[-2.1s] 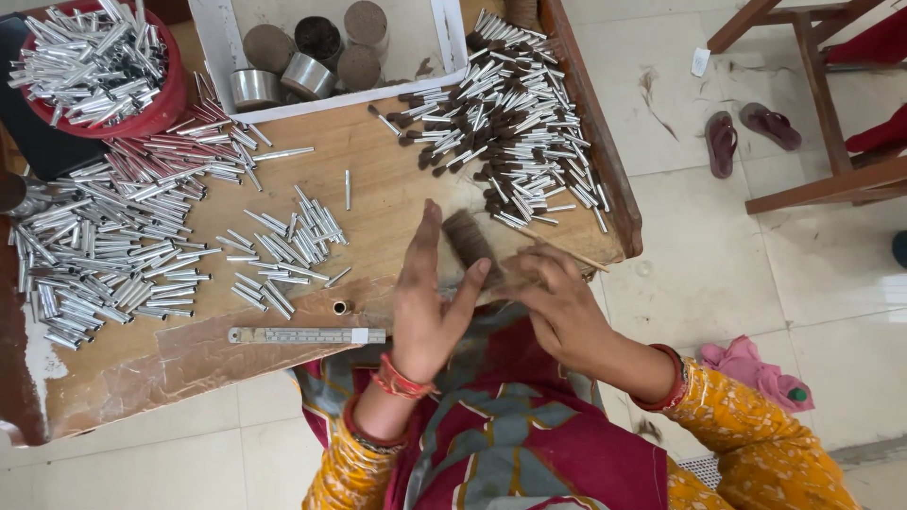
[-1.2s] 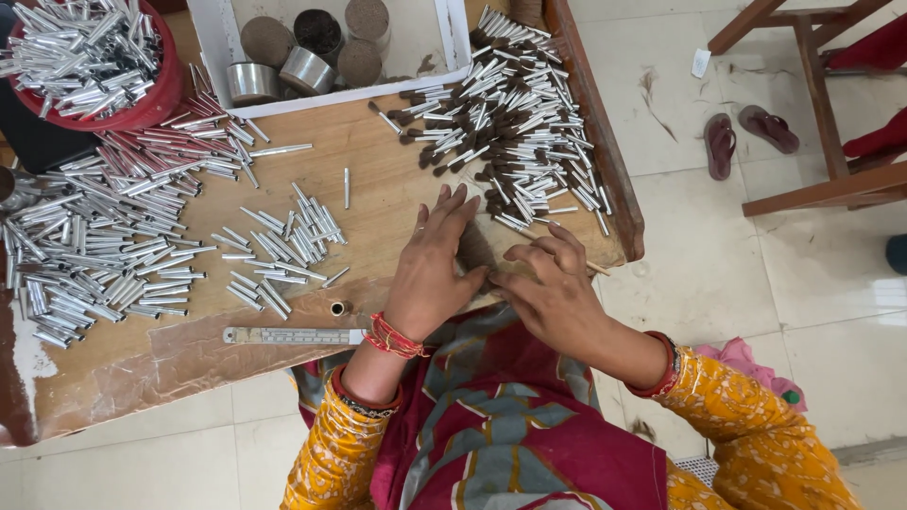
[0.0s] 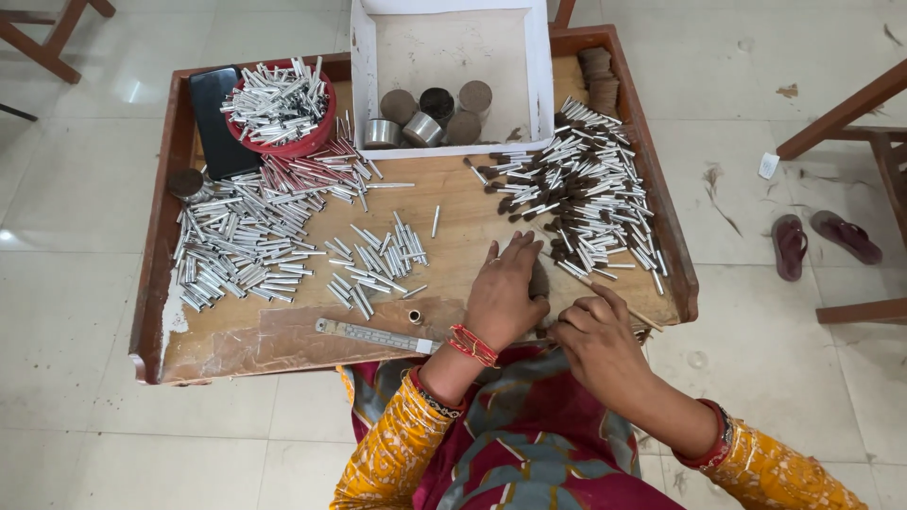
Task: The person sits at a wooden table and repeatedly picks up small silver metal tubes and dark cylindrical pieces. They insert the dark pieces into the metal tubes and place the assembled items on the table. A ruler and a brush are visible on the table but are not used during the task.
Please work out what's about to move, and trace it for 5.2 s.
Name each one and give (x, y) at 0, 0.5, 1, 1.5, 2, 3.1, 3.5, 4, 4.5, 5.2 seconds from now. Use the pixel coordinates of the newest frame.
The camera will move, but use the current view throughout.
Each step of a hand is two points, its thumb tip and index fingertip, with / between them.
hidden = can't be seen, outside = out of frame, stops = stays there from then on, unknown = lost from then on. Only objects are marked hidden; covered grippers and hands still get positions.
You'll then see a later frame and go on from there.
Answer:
small tuft of brown bristles: hidden (543, 337) (539, 326) (539, 326) (535, 334) (530, 355) (544, 369) (545, 348) (528, 350) (537, 351)
small brass cup mould: (415, 316) (415, 316) (415, 316) (415, 316) (415, 316) (415, 316) (415, 316) (415, 316) (465, 333) (518, 349)
left hand: (538, 301)/(537, 242) (541, 300)/(526, 254) (496, 359)/(506, 304) (504, 370)/(504, 309) (464, 354)/(466, 326) (513, 362)/(514, 362) (532, 375)/(535, 377) (447, 366)/(438, 361) (462, 347)/(459, 324) (508, 363)/(506, 345)
right hand: (563, 342)/(554, 336) (556, 341)/(553, 325) (558, 348)/(556, 299) (571, 363)/(560, 301) (558, 363)/(538, 336) (560, 390)/(564, 370) (546, 383)/(543, 361) (553, 367)/(550, 359) (537, 356)/(530, 350) (539, 358)/(531, 350)

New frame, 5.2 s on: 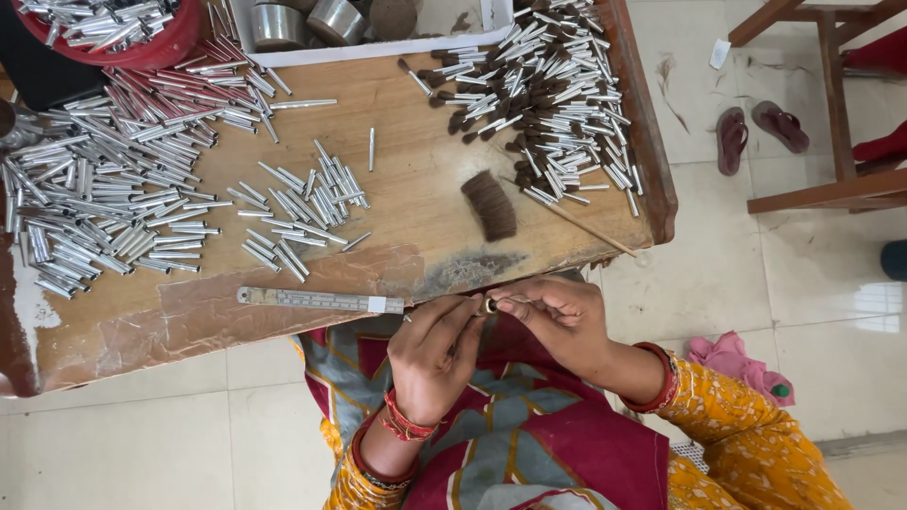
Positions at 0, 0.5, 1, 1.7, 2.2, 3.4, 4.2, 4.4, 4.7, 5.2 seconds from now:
small tuft of brown bristles: (507, 299) (498, 305) (484, 308) (490, 281) (495, 288) (498, 291) (485, 285) (494, 287) (496, 279) (492, 286)
small brass cup mould: (489, 305) (487, 307) (481, 312) (490, 288) (496, 295) (500, 294) (486, 289) (494, 289) (496, 280) (492, 288)
left hand: (476, 316)/(473, 299) (477, 317)/(474, 299) (477, 320)/(459, 285) (392, 276)/(382, 256) (365, 267)/(360, 258) (425, 313)/(417, 304) (471, 320)/(463, 305) (471, 323)/(463, 307) (481, 320)/(469, 300) (495, 313)/(473, 283)
right hand: (508, 304)/(499, 296) (512, 319)/(503, 290) (503, 350)/(489, 296) (498, 295)/(493, 273) (500, 303)/(492, 278) (497, 302)/(493, 280) (489, 297)/(486, 275) (493, 299)/(489, 277) (494, 291)/(488, 269) (500, 300)/(494, 276)

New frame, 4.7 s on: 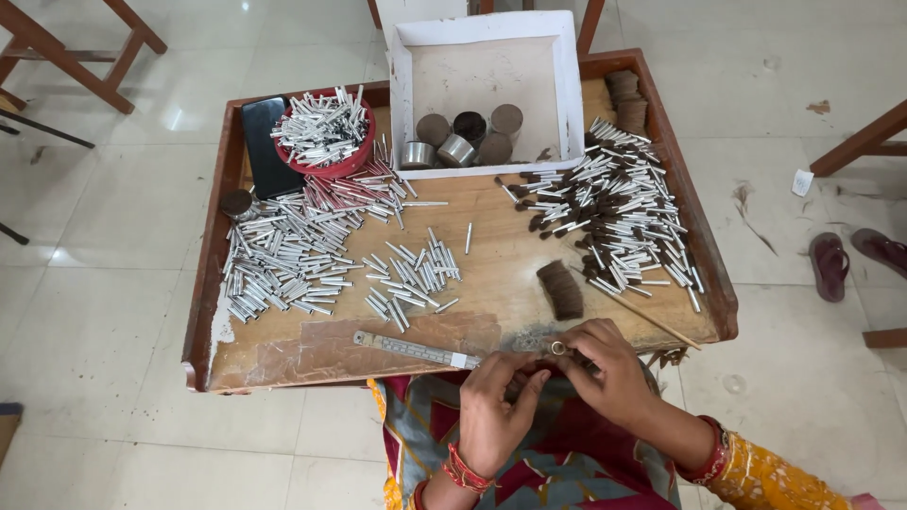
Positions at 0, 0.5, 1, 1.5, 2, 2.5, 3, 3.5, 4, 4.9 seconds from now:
small tuft of brown bristles: (558, 347) (554, 353) (555, 356) (551, 351) (554, 355) (553, 381) (559, 382) (564, 401) (554, 392) (555, 388)
small silver metal tube: (446, 306) (446, 306) (446, 306) (446, 306) (446, 306) (446, 306) (446, 306) (446, 306) (446, 306) (532, 381)
left hand: (542, 374)/(534, 356) (555, 371)/(538, 343) (552, 364)/(541, 348) (539, 366)/(536, 345) (548, 367)/(536, 348) (540, 382)/(556, 386) (540, 389)/(545, 389) (551, 401)/(552, 401) (512, 373)/(515, 368) (524, 375)/(521, 364)
right hand: (556, 359)/(552, 338) (561, 366)/(556, 344) (565, 368)/(555, 346) (554, 370)/(547, 337) (562, 353)/(557, 347) (571, 385)/(563, 375) (588, 385)/(577, 376) (570, 413)/(555, 383) (575, 409)/(560, 393) (581, 390)/(572, 375)

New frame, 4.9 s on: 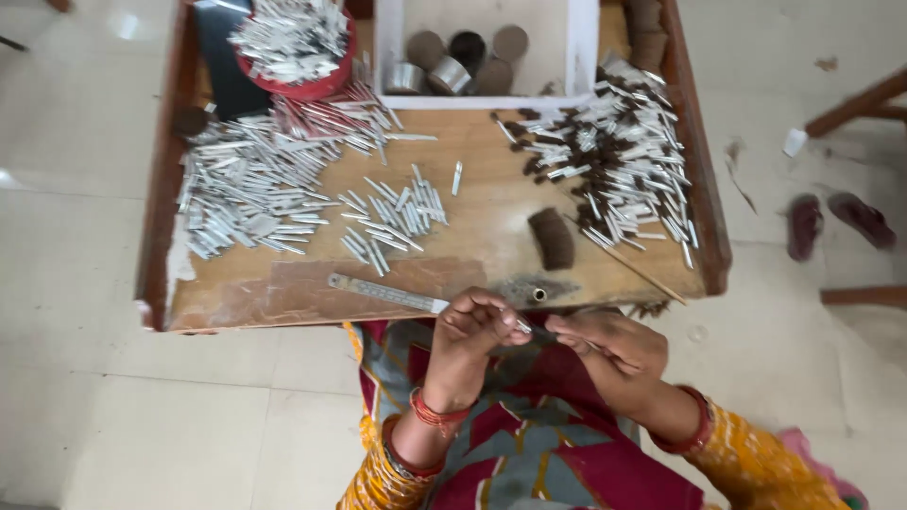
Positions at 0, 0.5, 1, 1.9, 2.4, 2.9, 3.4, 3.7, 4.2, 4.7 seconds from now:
small silver metal tube: (520, 326) (529, 336) (526, 338) (524, 330) (536, 325) (542, 323) (537, 323) (511, 302) (504, 293) (514, 295)
thin wooden stick: (635, 268) (635, 268) (635, 268) (635, 268) (635, 268) (635, 268) (635, 268) (631, 251) (580, 324) (593, 315)
left hand: (510, 320)/(509, 309) (516, 327)/(515, 325) (516, 329)/(517, 326) (520, 323)/(517, 319) (526, 330)/(518, 318) (526, 328)/(522, 321) (538, 333)/(534, 319) (511, 310)/(510, 297) (504, 300)/(503, 290) (518, 308)/(512, 294)
right hand: (568, 336)/(562, 320) (555, 345)/(547, 330) (545, 348)/(542, 332) (546, 344)/(537, 317) (558, 345)/(550, 319) (555, 349)/(560, 309) (559, 338)/(556, 318) (626, 277)/(630, 251) (595, 336)/(575, 313) (611, 332)/(587, 306)

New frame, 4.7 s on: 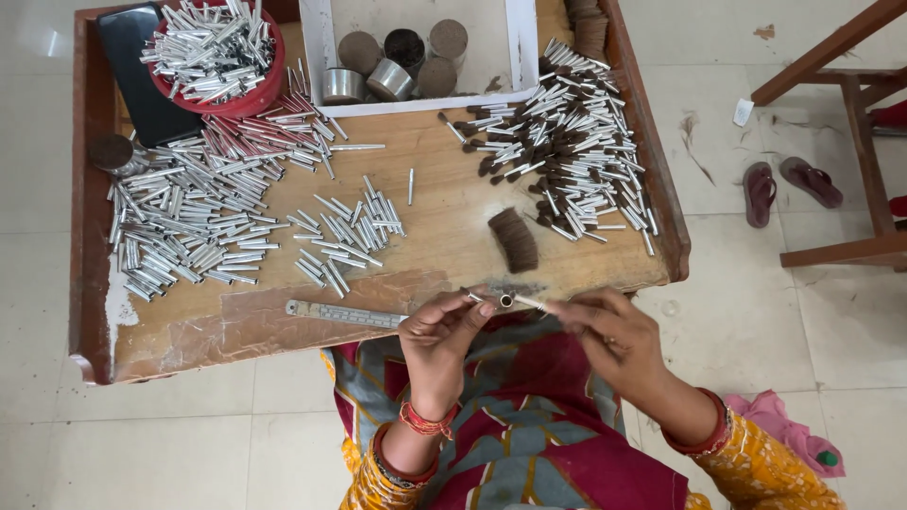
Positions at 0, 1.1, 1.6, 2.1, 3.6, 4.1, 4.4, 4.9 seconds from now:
small tuft of brown bristles: hidden (507, 320) (490, 315) (448, 326) hidden hidden hidden hidden
small brass cup mould: (506, 300) (506, 300) (506, 300) (506, 300) (506, 300) (448, 267) (427, 262) (421, 261)
small silver metal tube: (478, 299) (514, 315) (499, 310) (463, 324) (587, 204) hidden hidden hidden
thin wooden stick: (560, 312) (600, 254) stops
left hand: (484, 312)/(476, 298) (515, 330)/(506, 319) (502, 330)/(486, 312) (468, 369)/(464, 353) (511, 319)/(490, 278) (460, 271)/(457, 252) (442, 264)/(429, 241) (484, 274)/(487, 236)
right hand: (579, 326)/(553, 303) (518, 313)/(518, 305) (508, 322)/(510, 307) (480, 334)/(469, 319) (579, 220)/(578, 192) (529, 271)/(500, 194) (531, 281)/(509, 211) (577, 245)/(577, 225)

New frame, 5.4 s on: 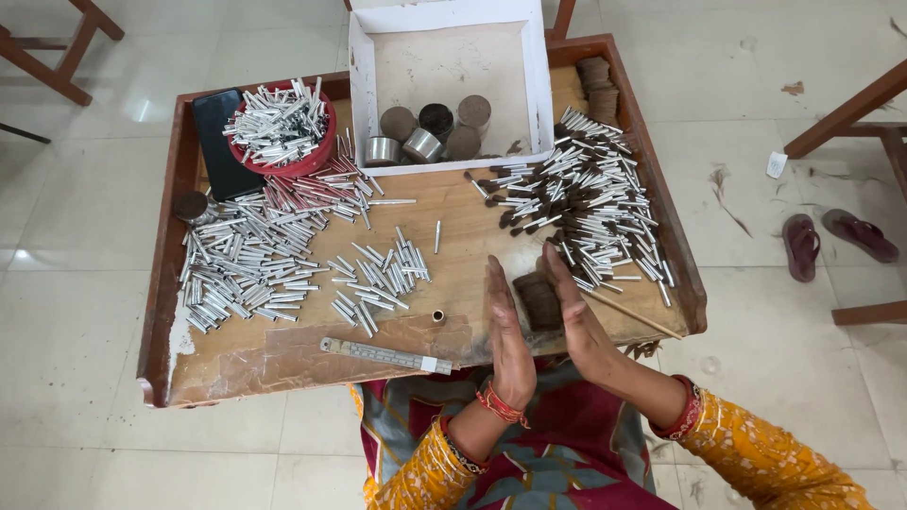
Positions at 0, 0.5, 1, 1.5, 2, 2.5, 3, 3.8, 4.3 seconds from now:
large bundle of brown bristles: (539, 300) (539, 300) (542, 305) (552, 313) (550, 314) (546, 307) (547, 304) (531, 292) (535, 296)
left hand: (499, 308)/(492, 262) (489, 329)/(493, 279) (524, 334)/(511, 284) (555, 344)/(533, 282) (558, 338)/(546, 284) (552, 330)/(549, 295) (547, 320)/(547, 298) (506, 317)/(502, 280) (514, 349)/(502, 290)
right hand: (579, 307)/(551, 249) (545, 336)/(542, 249) (554, 340)/(524, 274) (568, 341)/(546, 291) (566, 336)/(554, 304) (564, 332)/(554, 309) (569, 328)/(561, 304) (556, 348)/(541, 316) (591, 329)/(563, 268)

